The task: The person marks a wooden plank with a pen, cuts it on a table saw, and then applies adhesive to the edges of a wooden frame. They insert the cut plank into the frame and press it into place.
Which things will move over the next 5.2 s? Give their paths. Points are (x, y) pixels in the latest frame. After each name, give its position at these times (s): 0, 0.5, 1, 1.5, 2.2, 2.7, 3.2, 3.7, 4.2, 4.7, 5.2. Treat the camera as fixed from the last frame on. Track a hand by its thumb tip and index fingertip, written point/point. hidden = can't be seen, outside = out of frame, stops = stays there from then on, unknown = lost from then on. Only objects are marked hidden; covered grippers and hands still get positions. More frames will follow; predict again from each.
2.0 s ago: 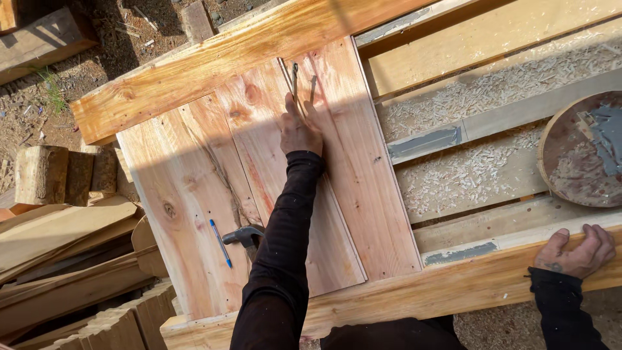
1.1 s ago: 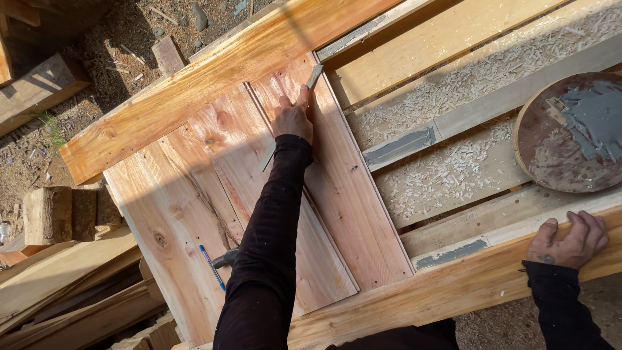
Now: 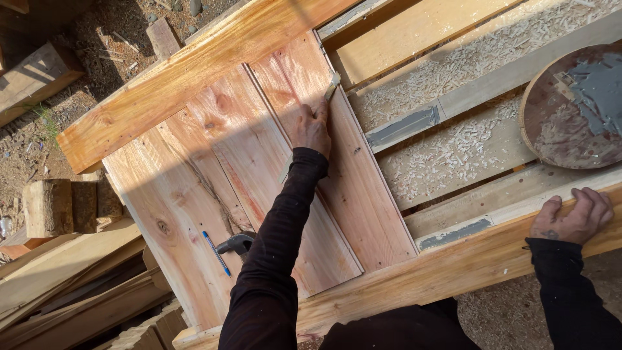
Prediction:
thin wooden applicator stick: (310, 129) (307, 126) (322, 143) (313, 172) (342, 170) (339, 189) (357, 200) (362, 204) (428, 182) (469, 134) (479, 160)
left hand: (316, 126)/(321, 95) (312, 123)/(318, 94) (327, 144)/(335, 114) (322, 171)/(329, 140) (346, 173)/(353, 142) (343, 198)/(350, 169) (358, 205)/(369, 177) (358, 210)/(366, 185) (436, 183)/(446, 164) (481, 131)/(493, 119) (486, 158)/(503, 141)
right hand: (561, 211)/(568, 202) (558, 210)/(567, 202) (559, 208)/(568, 199) (557, 209)/(566, 200) (553, 206)/(563, 197) (552, 207)/(565, 199) (552, 203)/(564, 195) (544, 202)/(559, 194) (496, 195)/(544, 178) (500, 195)/(540, 175) (501, 196)/(539, 176)

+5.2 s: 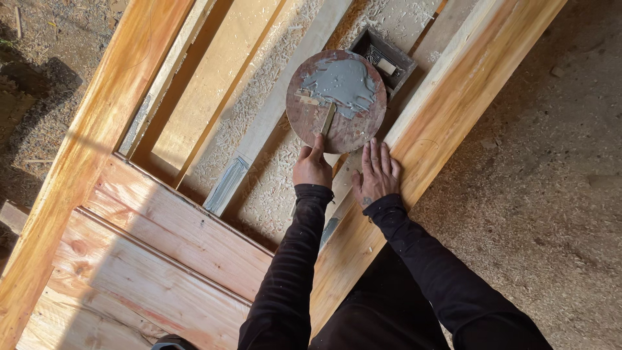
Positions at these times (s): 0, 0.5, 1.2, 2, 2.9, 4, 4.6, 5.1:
thin wooden applicator stick: (315, 157) (324, 158) (221, 262) (221, 272) (243, 275) (291, 177) (326, 143) (247, 262)
left hand: (319, 153)/(321, 134) (337, 156)/(343, 136) (225, 246)/(223, 234) (230, 262)/(239, 242) (248, 274)/(255, 254) (304, 169)/(309, 158) (336, 141)/(348, 124) (262, 250)/(264, 236)
right hand: (356, 172)/(368, 142) (356, 174)/(367, 143) (385, 165)/(392, 138) (398, 169)/(403, 145) (392, 165)/(400, 143) (373, 167)/(380, 137) (370, 172)/(379, 142) (391, 163)/(400, 137)

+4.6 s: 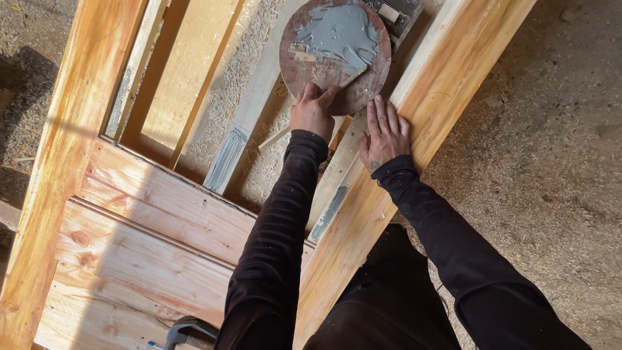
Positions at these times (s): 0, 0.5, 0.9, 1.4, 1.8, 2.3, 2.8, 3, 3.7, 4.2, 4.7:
thin wooden applicator stick: (314, 108) (245, 246) (257, 250) (253, 254) (250, 262) (247, 245) (269, 256) (267, 254) (248, 254) (266, 211) (323, 82)
left hand: (324, 104)/(335, 83) (259, 231)/(260, 216) (268, 240)/(269, 222) (268, 240)/(269, 224) (268, 245)/(274, 229) (272, 224)/(269, 228) (293, 235)/(290, 237) (293, 241)/(294, 229) (271, 234)/(276, 229) (299, 195)/(297, 181) (332, 80)/(344, 52)
right hand: (366, 134)/(372, 100) (387, 123)/(395, 91) (393, 119)/(395, 90) (396, 111)/(394, 99) unknown

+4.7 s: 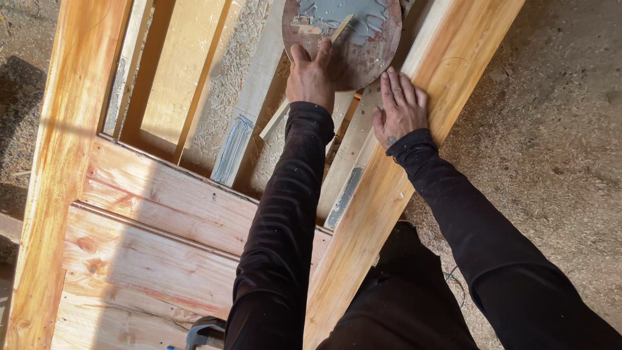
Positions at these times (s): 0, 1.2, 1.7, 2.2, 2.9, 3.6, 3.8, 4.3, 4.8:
thin wooden applicator stick: (307, 77) (267, 256) (272, 226) (226, 213) (233, 261) (257, 242) (264, 228) (276, 219) (232, 200)
left hand: (316, 74)/(326, 41) (289, 254)/(300, 230) (302, 229)/(306, 223) (262, 213)/(272, 207) (243, 244)/(245, 221) (279, 234)/(289, 221) (296, 226)/(300, 219) (308, 229)/(309, 225) (269, 210)/(267, 211)

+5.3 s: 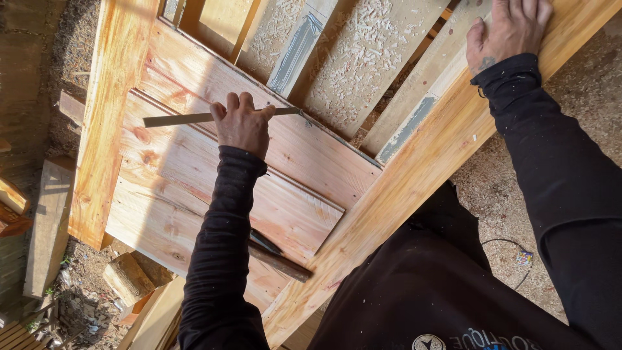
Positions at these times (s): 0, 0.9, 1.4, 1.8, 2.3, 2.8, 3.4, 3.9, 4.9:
thin wooden applicator stick: (223, 117) (273, 172) (285, 181) (313, 179) (309, 182) (333, 198) (331, 193) (327, 207) (397, 3)
left hand: (260, 117)/(272, 113) (284, 162)/(288, 132) (300, 169)/(305, 140) (319, 179)/(319, 148) (314, 174)/(308, 144) (341, 190)/(337, 158) (341, 187)/(333, 157) (339, 197)/(335, 171) outside
right hand: (492, 29)/outside (497, 23)/outside (495, 26)/outside (489, 25)/outside (492, 19)/outside (490, 18)/outside (491, 20)/outside (477, 18)/outside (450, 22)/outside

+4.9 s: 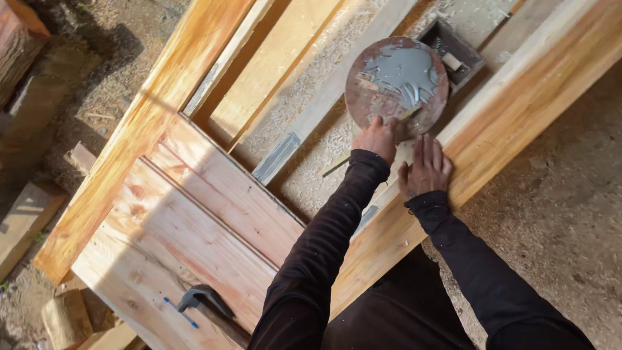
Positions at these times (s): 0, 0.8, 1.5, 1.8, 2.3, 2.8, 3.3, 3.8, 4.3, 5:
thin wooden applicator stick: (372, 141) (199, 149) (176, 136) (168, 130) (165, 132) (179, 143) (204, 169) (179, 144) (161, 93) (210, 165)
left hand: (387, 140)/(395, 121) (199, 137)/(197, 124) (185, 113)/(186, 111) (190, 108)/(191, 117) (192, 112)/(189, 119) (204, 126)/(199, 132) (228, 149)/(219, 152) (213, 142)/(212, 150) (188, 88)/(185, 90) (214, 156)/(213, 136)
right hand: (406, 164)/(423, 135) (422, 165)/(439, 142) (415, 157)/(434, 129) (412, 157)/(430, 128) (417, 161)/(435, 134) (417, 164)/(434, 140) (415, 165)/(432, 141) (419, 161)/(435, 136) (419, 155)/(435, 127) (428, 149)/(446, 124)

